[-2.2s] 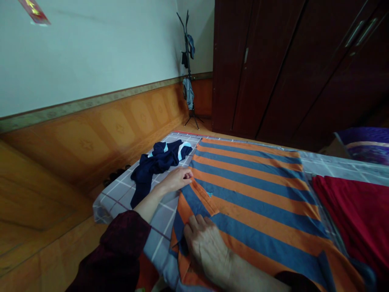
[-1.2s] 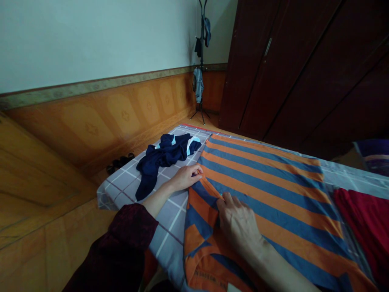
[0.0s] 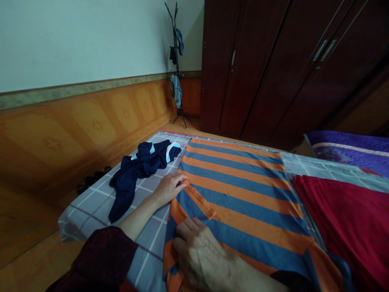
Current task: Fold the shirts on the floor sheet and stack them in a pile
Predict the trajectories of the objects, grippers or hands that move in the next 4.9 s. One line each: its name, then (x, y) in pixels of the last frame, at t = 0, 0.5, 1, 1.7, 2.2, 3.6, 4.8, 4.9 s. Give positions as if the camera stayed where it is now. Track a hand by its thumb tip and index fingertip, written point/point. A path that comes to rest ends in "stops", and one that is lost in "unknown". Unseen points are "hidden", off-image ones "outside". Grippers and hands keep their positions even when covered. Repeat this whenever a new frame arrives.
orange and blue striped shirt: (237, 204) (236, 208) (229, 202) (223, 201) (216, 199) (215, 192) stops
left hand: (185, 183)/(188, 181) (197, 199)/(196, 191) (193, 218)/(205, 196) outside outside (277, 256)/(270, 232) (272, 240)/(269, 235) (270, 232)/(270, 231)
right hand: (178, 258)/(180, 256) (166, 270)/(179, 262) (187, 254)/(187, 261) outside outside outside/(314, 278) outside outside

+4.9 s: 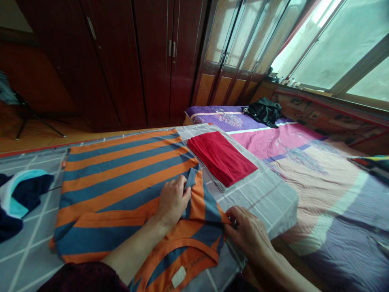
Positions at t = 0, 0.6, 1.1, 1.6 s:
left hand: (187, 187)/(187, 187) (182, 188)/(184, 178) (201, 205)/(206, 193) (202, 213)/(205, 197)
right hand: (228, 221)/(226, 220) (222, 225)/(218, 230) (215, 189)/(210, 187) (206, 169)/(202, 170)

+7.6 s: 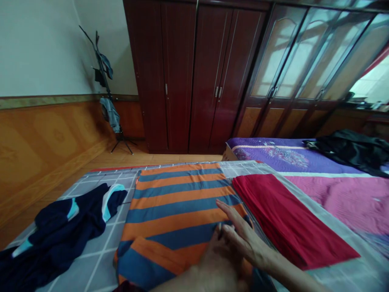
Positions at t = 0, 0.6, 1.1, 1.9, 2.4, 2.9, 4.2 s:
orange and blue striped shirt: (181, 221) (202, 246) (207, 238) (202, 243) (201, 238) (203, 241) (205, 252)
left hand: (258, 288)/(261, 256) outside/(251, 254) outside/(241, 251) (172, 282)/(166, 240) outside/(147, 287) outside outside
right hand: (224, 226)/(217, 205) (240, 217)/(224, 207) (236, 225)/(223, 210) outside outside/(171, 282) outside outside

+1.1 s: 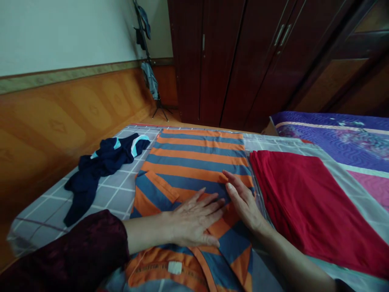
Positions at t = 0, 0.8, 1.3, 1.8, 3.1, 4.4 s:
orange and blue striped shirt: (198, 185) (191, 186) (192, 184) (193, 186) (190, 191) (183, 192)
left hand: (222, 247)/(227, 206) (165, 201)/(167, 177) (145, 229)/(149, 196) (131, 241)/(143, 239) (118, 278)/(131, 277) (208, 268)/(225, 243)
right hand: (228, 184)/(223, 171) (161, 255)/(156, 210) (165, 234)/(163, 200) (167, 232)/(161, 207) (168, 241)/(164, 211) outside/(224, 287)

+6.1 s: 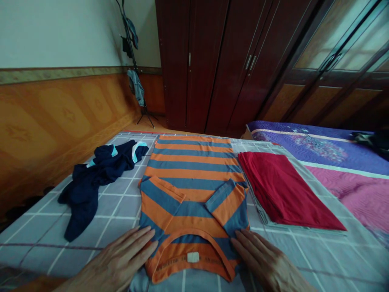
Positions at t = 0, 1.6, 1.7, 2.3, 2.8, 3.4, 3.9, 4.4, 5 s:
orange and blue striped shirt: (193, 195) (196, 174) (195, 170) (195, 169) (196, 169) (197, 169) (196, 168) (191, 167) (190, 171)
left hand: (128, 259)/(157, 247) (163, 154)/(168, 156) (169, 147)/(173, 148) (172, 145)/(172, 147) (179, 154)/(184, 152) (189, 163)/(186, 151) (189, 163)/(185, 151) unknown
right hand: (257, 260)/(233, 246) (234, 157)/(233, 161) (226, 149)/(227, 153) (220, 149)/(223, 154) (221, 150)/(224, 154) (219, 148)/(220, 151) (212, 150)/(214, 142) (197, 154)/(201, 147) (225, 153)/(226, 155)

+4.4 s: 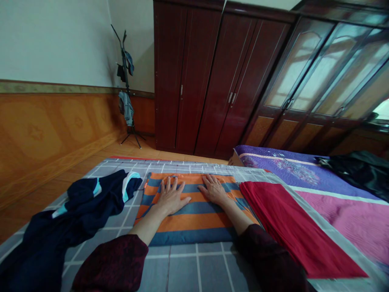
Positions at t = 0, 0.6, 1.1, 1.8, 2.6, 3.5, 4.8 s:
orange and blue striped shirt: (193, 204) (191, 208) (205, 206) stops
right hand: (199, 188)/(202, 177) (227, 184)/(228, 186) (229, 228)/(229, 210) (236, 250)/(236, 222) (227, 246)/(226, 221) (198, 195)/(199, 183) (199, 196)/(198, 184)

